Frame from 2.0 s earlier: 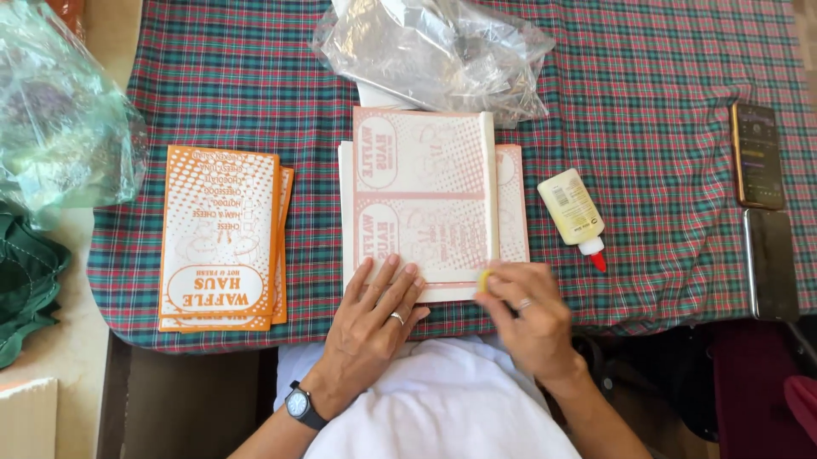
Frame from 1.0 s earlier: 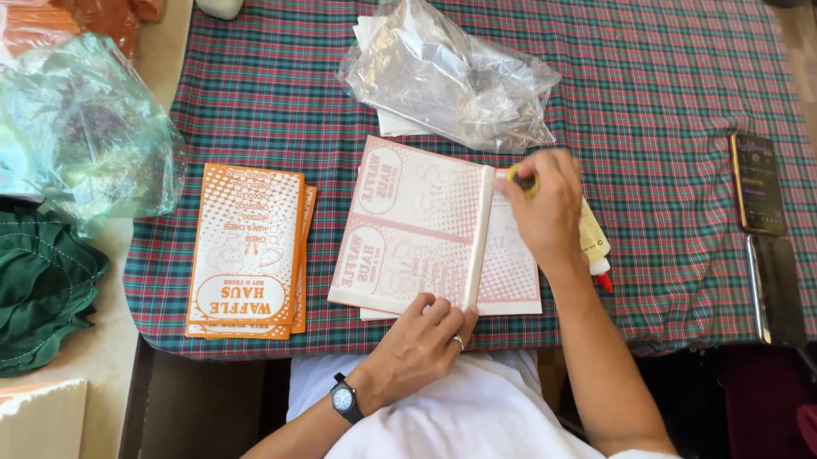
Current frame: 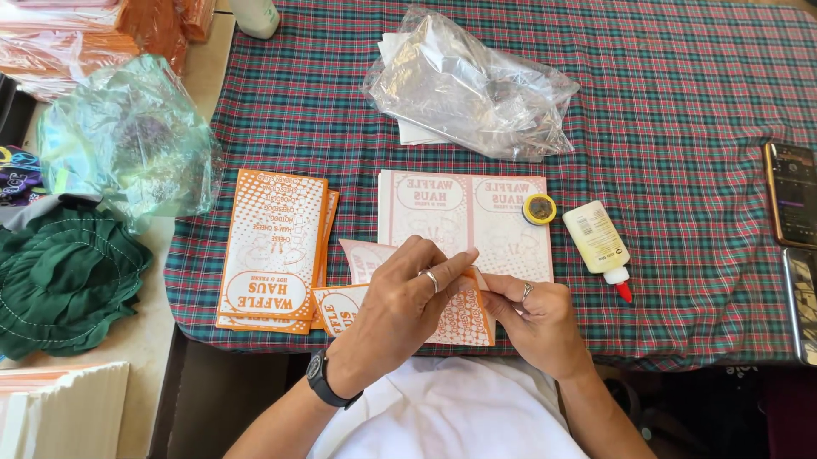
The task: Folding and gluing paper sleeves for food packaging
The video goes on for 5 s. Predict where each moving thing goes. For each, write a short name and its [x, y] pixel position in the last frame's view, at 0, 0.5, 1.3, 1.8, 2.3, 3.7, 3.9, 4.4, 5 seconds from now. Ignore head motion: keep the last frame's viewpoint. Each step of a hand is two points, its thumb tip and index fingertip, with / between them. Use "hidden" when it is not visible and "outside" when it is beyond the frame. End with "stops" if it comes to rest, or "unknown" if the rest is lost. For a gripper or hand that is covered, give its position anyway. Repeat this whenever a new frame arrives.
orange-printed Waffle Haus paper sleeve: [415, 300] [426, 293] [435, 308] [442, 305] [497, 271] [456, 240] stops
small round yellow cap: [540, 209] [540, 209] [540, 209] [540, 209] [540, 209] [540, 209] [540, 209] [534, 217] [515, 286]
left hand: [463, 278]/[476, 248] [440, 256]/[439, 248] [449, 266]/[445, 251] [454, 269]/[451, 261] [490, 254]/[499, 246] [434, 299]/[431, 302] [443, 295]/[444, 281] stops
right hand: [482, 297]/[475, 276] [484, 328]/[487, 317] [508, 316]/[512, 311] [505, 316]/[507, 309] [535, 287]/[550, 267] [493, 301]/[487, 303] [493, 301]/[488, 304] [519, 226]/[528, 217] [505, 296]/[511, 279]

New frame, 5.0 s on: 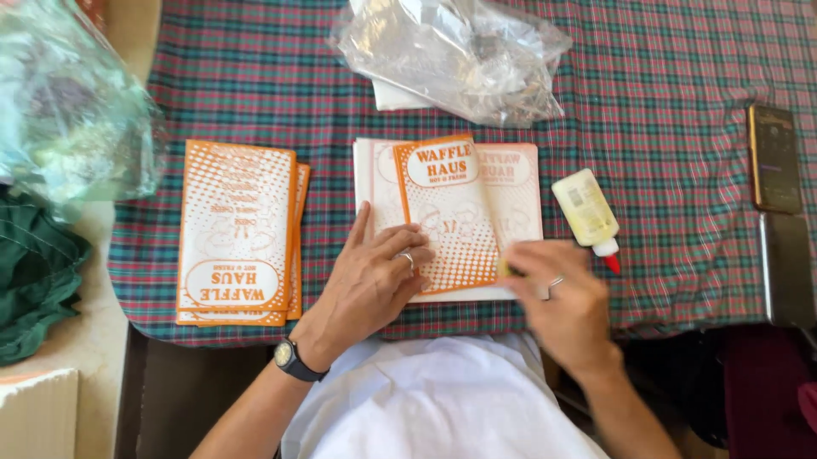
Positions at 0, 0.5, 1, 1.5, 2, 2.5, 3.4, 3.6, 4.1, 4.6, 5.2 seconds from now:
orange-printed Waffle Haus paper sleeve: [447, 215] [447, 216] [447, 219] [447, 216] [451, 214] [446, 214] [452, 220] [444, 245] [352, 274] [252, 222] [243, 234]
small round yellow cap: [509, 266] [505, 264] [475, 156] [450, 269] [463, 278] [497, 260] [565, 266] [578, 268] [577, 261] stops
left hand: [430, 284]/[430, 262] [427, 281]/[445, 267] [430, 280]/[456, 270] [428, 286]/[431, 218] [429, 282]/[434, 220] [430, 283]/[437, 265] [434, 282]/[437, 269] [450, 340]/[434, 292] [304, 274]/[293, 278] [258, 184]/[208, 194] [336, 237]/[228, 173]
right hand: [498, 277]/[505, 259] [487, 278]/[499, 258] [450, 165]/[469, 152] [434, 275]/[436, 267] [442, 288]/[450, 282] [476, 264]/[485, 253] [542, 269]/[556, 258] [560, 259]/[573, 252] [557, 257]/[577, 245] [550, 258]/[569, 249] [522, 301]/[536, 263]

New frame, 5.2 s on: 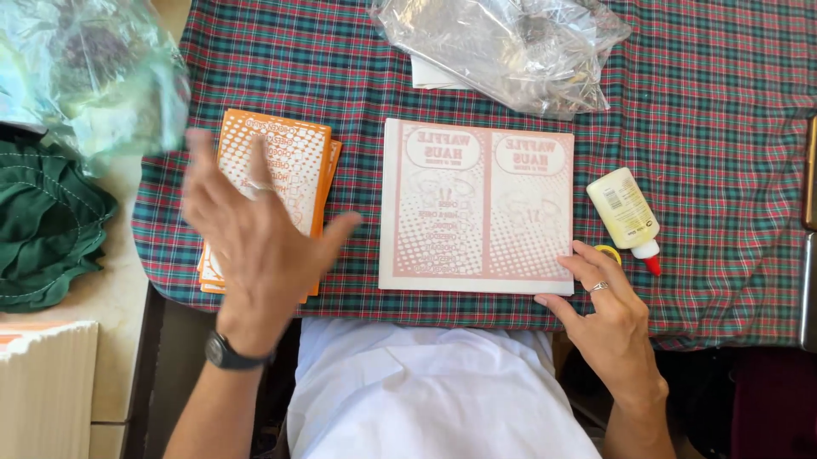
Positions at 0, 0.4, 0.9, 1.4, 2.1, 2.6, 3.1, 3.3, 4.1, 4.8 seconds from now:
left hand: [358, 213]/[255, 135] [399, 289]/[391, 237] [404, 286]/[392, 258] [404, 286]/[395, 269] [399, 288]/[391, 269] [401, 285]/[393, 269] stops
right hand: [543, 296]/[563, 258] [540, 296]/[562, 262] [549, 298]/[570, 269] [550, 293]/[566, 272] [482, 295]/[487, 275] [475, 285]/[481, 273] [473, 283]/[477, 278] [473, 282]/[478, 278] [474, 280]/[477, 277] [474, 274]/[477, 275]

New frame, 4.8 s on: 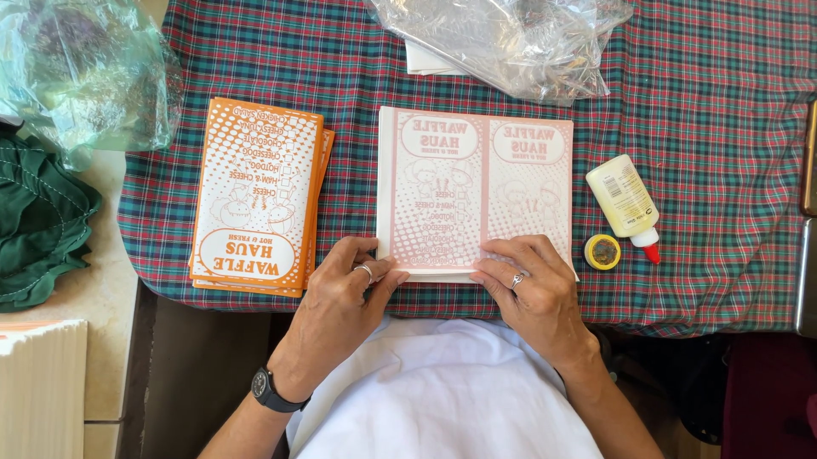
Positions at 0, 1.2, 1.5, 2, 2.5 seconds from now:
right hand: [473, 267]/[476, 268] [474, 268]/[474, 272] [472, 269]/[472, 273] [471, 269]/[473, 272] [461, 283]/[471, 270]

